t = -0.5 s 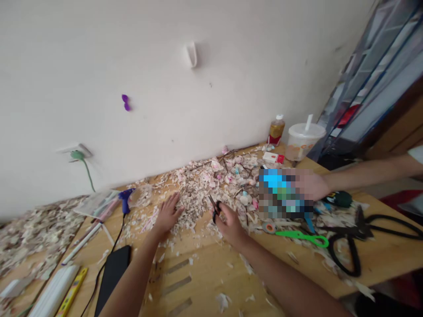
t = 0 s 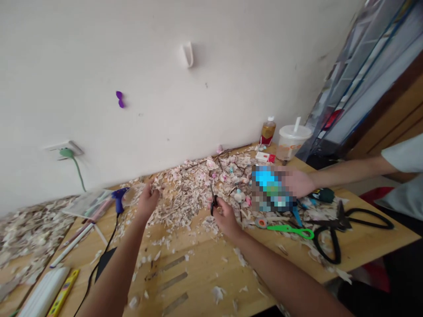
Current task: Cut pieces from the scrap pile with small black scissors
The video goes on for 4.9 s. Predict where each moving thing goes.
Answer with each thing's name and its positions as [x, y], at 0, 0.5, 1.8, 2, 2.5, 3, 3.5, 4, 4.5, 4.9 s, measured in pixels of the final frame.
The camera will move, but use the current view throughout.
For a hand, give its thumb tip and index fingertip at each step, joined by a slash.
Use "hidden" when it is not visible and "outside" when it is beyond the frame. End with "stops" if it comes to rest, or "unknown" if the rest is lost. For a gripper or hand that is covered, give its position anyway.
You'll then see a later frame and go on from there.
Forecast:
small black scissors: [213, 201] [217, 203] [213, 202] [212, 203] [205, 213] stops
small pale scrap piece: hidden hidden hidden hidden [178, 206] [186, 208] [187, 210] [184, 209] [188, 211] [188, 209]
left hand: [158, 188]/[159, 184] [176, 201]/[173, 203] [180, 200]/[178, 193] [183, 206]/[184, 204] [175, 205]/[176, 205] [188, 209]/[186, 208] [187, 208]/[189, 206] [185, 209]/[191, 214] [189, 211]/[188, 209] [187, 210]/[186, 207]
right hand: [211, 206]/[209, 201] [215, 205]/[212, 201] [211, 207]/[209, 203] [210, 208]/[207, 204] [207, 220]/[207, 210] [208, 217]/[208, 217] stops

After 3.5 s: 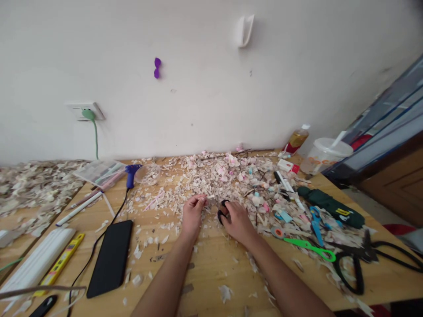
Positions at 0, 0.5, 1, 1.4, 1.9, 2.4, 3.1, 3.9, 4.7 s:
small black scissors: [221, 209] [221, 206] [222, 207] [221, 207] [222, 208] [221, 209] [222, 209] [227, 212] [231, 208]
small pale scrap piece: [203, 199] [202, 198] [204, 201] [206, 198] [208, 199] [205, 203] [206, 201] [217, 209] [219, 208]
left hand: [204, 198]/[205, 196] [203, 198]/[207, 205] [206, 201]/[205, 199] [205, 200]/[203, 196] [207, 200]/[208, 197] [204, 199]/[206, 200] [207, 200]/[209, 202] [218, 210]/[219, 211] [219, 209]/[218, 210]

